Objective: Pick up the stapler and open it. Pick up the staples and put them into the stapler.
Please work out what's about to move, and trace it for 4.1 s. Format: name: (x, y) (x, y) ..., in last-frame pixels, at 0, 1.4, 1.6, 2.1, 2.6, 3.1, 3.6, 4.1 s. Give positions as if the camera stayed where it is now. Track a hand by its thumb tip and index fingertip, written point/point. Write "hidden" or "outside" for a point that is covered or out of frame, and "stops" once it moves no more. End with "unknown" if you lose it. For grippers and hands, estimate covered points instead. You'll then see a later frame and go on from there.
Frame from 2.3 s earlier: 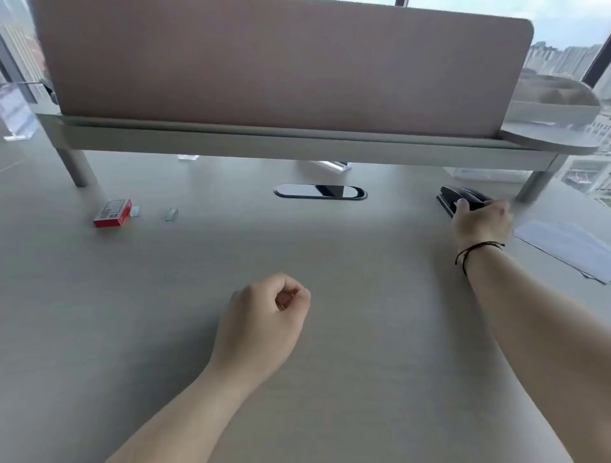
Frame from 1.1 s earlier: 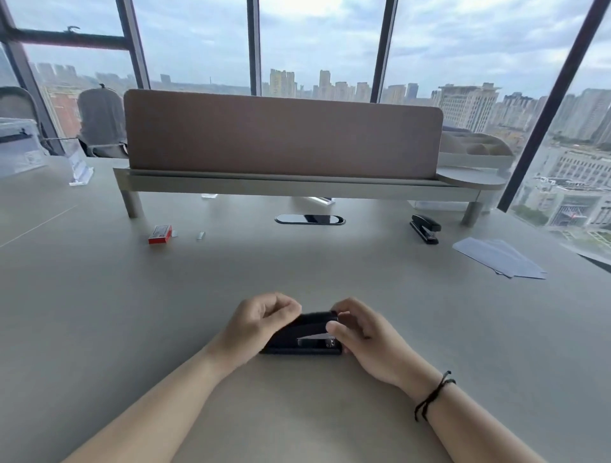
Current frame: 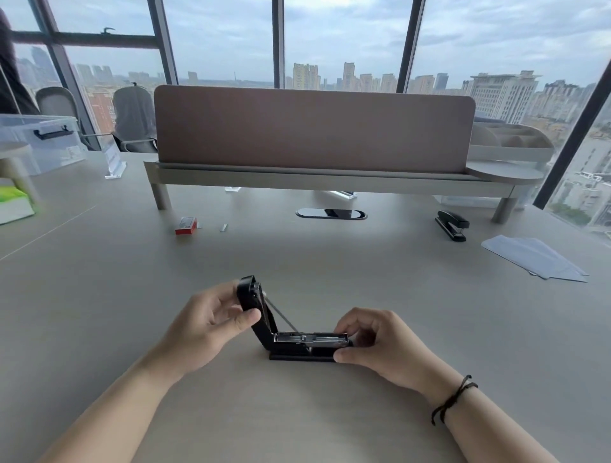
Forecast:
black stapler: (296, 342) (273, 357) stops
silver strip of staples: (223, 227) (223, 227) (223, 227) (223, 227) (227, 228) (263, 250) (313, 289) (308, 313)
left hand: (264, 312)/(265, 302) (239, 255)/(242, 263) (218, 248)/(221, 253) (200, 237)/(205, 241) (202, 238)/(208, 243) (233, 253)/(235, 254) (315, 294)/(310, 289) (306, 320)/(315, 299)
right hand: (338, 354)/(338, 339) (304, 293)/(310, 292) (261, 262)/(267, 257) (214, 231)/(229, 217) (220, 231)/(226, 229) (259, 258)/(263, 255) (313, 288)/(306, 295) (317, 306)/(322, 296)

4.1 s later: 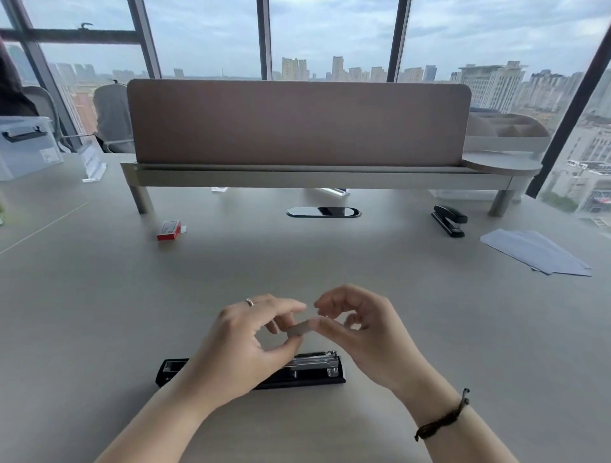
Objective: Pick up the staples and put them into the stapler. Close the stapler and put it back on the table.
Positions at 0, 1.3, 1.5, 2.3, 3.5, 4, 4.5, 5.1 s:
black stapler: (267, 373) (281, 369) (281, 369) (279, 369) (301, 353) stops
silver strip of staples: (300, 328) (292, 359) (298, 359) hidden hidden hidden hidden hidden
left hand: (298, 336)/(307, 313) (298, 369)/(294, 370) (299, 372)/(303, 368) (264, 389)/(270, 349) (302, 364)/(311, 340) (301, 366)/(310, 342) (302, 366)/(311, 343) (276, 339)/(304, 334)
right hand: (310, 320)/(314, 308) (310, 377)/(309, 357) (309, 379)/(311, 358) (309, 381)/(312, 363) (304, 381)/(314, 341) (318, 362)/(325, 344) (318, 371)/(327, 349) (324, 375)/(322, 361)

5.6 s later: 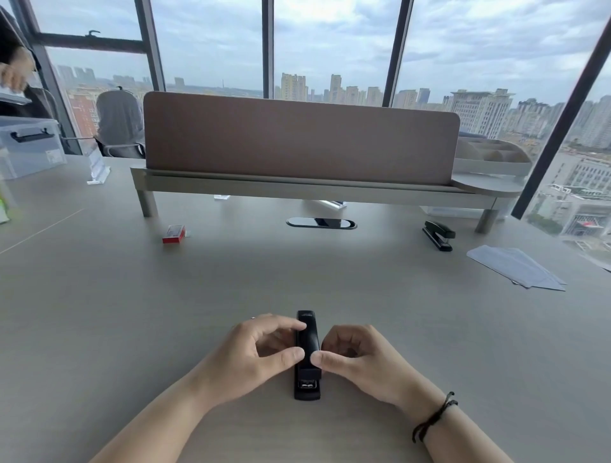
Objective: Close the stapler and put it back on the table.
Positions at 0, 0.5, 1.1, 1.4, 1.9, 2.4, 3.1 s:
black stapler: (306, 354) (308, 355) (334, 339) (370, 309) (403, 255) (409, 233) (410, 232)
left hand: (301, 354)/(307, 329) (290, 377)/(287, 348) (325, 375)/(345, 356) (364, 337)/(380, 325) (399, 273)/(404, 267) (409, 246)/(410, 243) (409, 247)/(411, 242)
right hand: (308, 355)/(326, 363) (318, 382)/(324, 374) (341, 367)/(341, 355) (380, 334)/(373, 325) (413, 271)/(406, 269) (418, 245)/(411, 240) (418, 244)/(412, 240)

